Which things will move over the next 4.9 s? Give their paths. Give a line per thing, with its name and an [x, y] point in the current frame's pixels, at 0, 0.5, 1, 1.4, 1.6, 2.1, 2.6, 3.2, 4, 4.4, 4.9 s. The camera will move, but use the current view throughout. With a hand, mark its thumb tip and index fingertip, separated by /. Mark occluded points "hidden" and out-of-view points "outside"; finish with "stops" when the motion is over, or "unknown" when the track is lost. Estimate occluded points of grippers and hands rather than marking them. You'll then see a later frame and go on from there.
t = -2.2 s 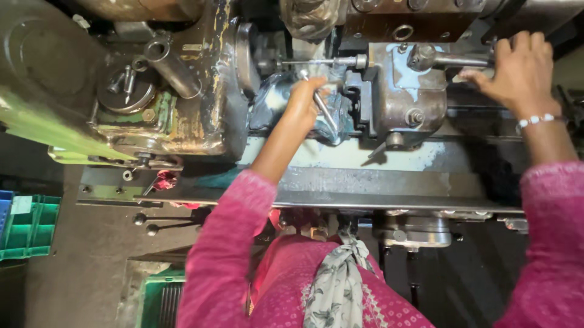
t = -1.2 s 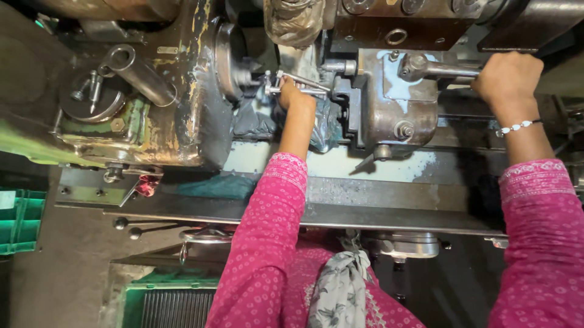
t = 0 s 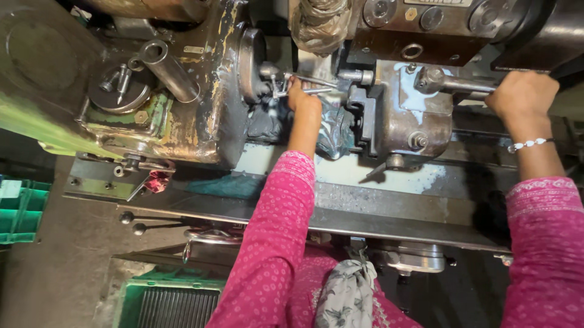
tailstock lever with black knob: [467, 87] [468, 83] [473, 80] [482, 110] stops
steel rod: [312, 90] [309, 80] [307, 87] [285, 85] [269, 83] [242, 298] outside outside [253, 316] hidden hidden
steel rod: [312, 80] [310, 65] [326, 93] [326, 93] [326, 93] [326, 93] hidden hidden hidden hidden hidden
metal drive dog clamp: [276, 88] hidden hidden hidden [234, 65] [238, 295] outside outside [325, 325] [325, 327] outside
metal drive dog clamp: [288, 78] [282, 67] [284, 77] [284, 77] hidden hidden hidden hidden hidden hidden hidden
left hand: [295, 76]/[293, 73] [292, 67]/[292, 64] [287, 72]/[292, 69] [279, 82]/[289, 75] [258, 65]/[252, 61] [255, 293]/[249, 289] outside [259, 322]/outside [252, 321]/[255, 313] outside outside
right hand: [492, 96]/[512, 92] [490, 99]/[509, 97] [502, 91]/[517, 84] [543, 225]/[535, 235] [409, 270]/[410, 267] [354, 270]/[349, 264] [290, 309]/[288, 324] [278, 318]/[280, 327] [333, 304]/[340, 301] [337, 309]/[343, 306] [328, 321]/[333, 318]

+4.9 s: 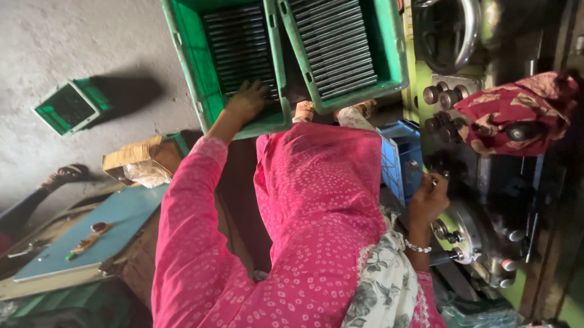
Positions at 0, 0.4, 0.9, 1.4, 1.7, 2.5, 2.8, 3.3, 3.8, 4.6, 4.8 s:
steel rod: hidden hidden [250, 98] [434, 114] [444, 141] [446, 200] [390, 166] [365, 140] [389, 145] outside outside
metal drive dog clamp: [432, 180] [425, 179] [426, 181] [461, 120] [457, 145] [430, 191] [426, 153] [390, 144] [424, 146] outside outside
left hand: [262, 105]/[270, 102] [268, 109]/[279, 105] [252, 99]/[253, 96] [434, 113]/[430, 123] [448, 128]/[435, 149] [440, 215]/[460, 194] [419, 129]/[394, 159] [381, 133]/[372, 140] [417, 142]/[405, 140] outside outside
right hand: [426, 174]/[429, 176] [420, 172]/[422, 173] [422, 172]/[426, 173] [475, 135]/[475, 132] [463, 163]/[473, 164] [430, 178]/[427, 197] [433, 179]/[446, 177] [412, 189]/[421, 181] [455, 197]/[497, 196] outside outside

